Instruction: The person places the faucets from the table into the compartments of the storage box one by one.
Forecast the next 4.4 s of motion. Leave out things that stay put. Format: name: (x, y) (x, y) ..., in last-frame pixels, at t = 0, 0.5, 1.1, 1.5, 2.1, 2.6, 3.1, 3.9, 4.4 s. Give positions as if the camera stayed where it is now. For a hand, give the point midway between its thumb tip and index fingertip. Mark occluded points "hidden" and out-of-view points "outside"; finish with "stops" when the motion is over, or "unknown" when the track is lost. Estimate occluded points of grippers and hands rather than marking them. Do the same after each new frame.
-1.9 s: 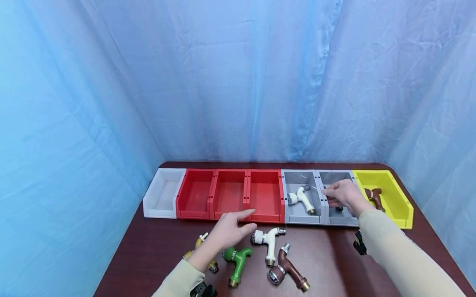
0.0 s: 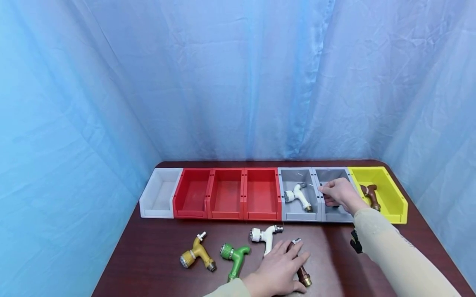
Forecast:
brown faucet with chrome knob: (296, 262) (296, 258) (292, 252) (290, 251) (289, 249) (289, 245) (284, 231) (269, 205) hidden
left hand: (309, 270) (312, 266) (300, 259) (298, 259) (297, 254) (294, 254) (290, 241) (275, 213) unknown

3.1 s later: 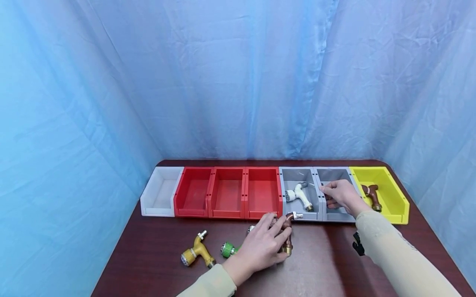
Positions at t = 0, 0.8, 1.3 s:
brown faucet with chrome knob: (286, 230) (270, 205) hidden
left hand: (291, 240) (276, 213) unknown

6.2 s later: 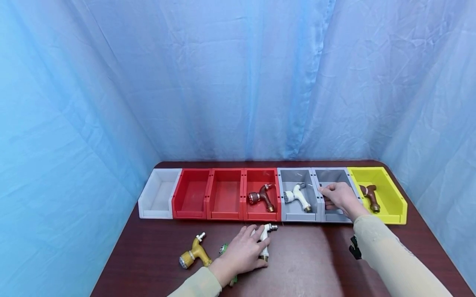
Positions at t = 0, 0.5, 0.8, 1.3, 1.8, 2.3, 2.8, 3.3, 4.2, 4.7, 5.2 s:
white faucet: (264, 236) (263, 235) (263, 235) (264, 233) (263, 229) (257, 220) (250, 211) (243, 204) (234, 194) (231, 188) (230, 185)
left hand: (270, 251) (268, 251) (269, 251) (270, 250) (269, 245) (264, 236) (258, 227) (251, 219) (240, 207) (237, 200) (235, 197)

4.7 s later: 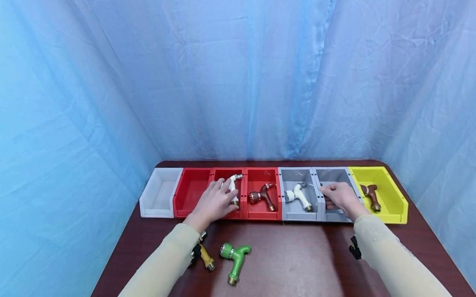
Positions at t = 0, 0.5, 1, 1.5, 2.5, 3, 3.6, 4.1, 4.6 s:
left hand: (238, 200) (236, 197) (236, 200) (236, 203) (234, 204) (237, 213) (245, 243) (244, 261) (244, 267)

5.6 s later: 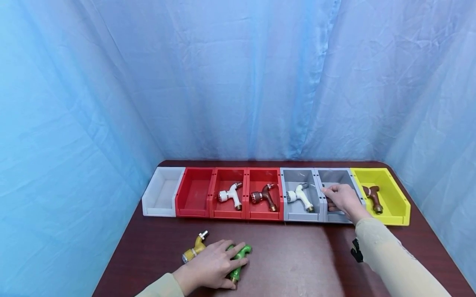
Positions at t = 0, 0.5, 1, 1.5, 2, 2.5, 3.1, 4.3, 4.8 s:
green faucet: (237, 258) (237, 258) (235, 255) (234, 245) (228, 231) (223, 224) (217, 214) (202, 197) (199, 192)
left hand: (246, 273) (245, 272) (243, 270) (241, 258) (236, 245) (230, 237) (224, 227) (210, 209) (206, 203)

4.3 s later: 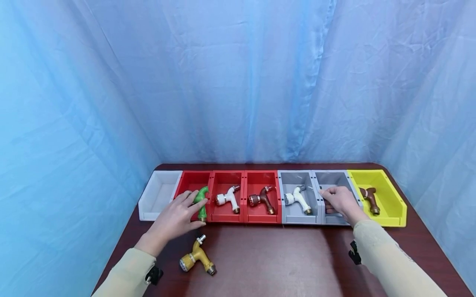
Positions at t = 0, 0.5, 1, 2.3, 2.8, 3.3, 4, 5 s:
green faucet: (200, 200) (197, 195) (196, 191) (195, 191) (195, 190) (196, 190) (201, 195) (201, 195)
left hand: (207, 212) (204, 206) (203, 203) (202, 200) (202, 200) (203, 200) (202, 209) (205, 235)

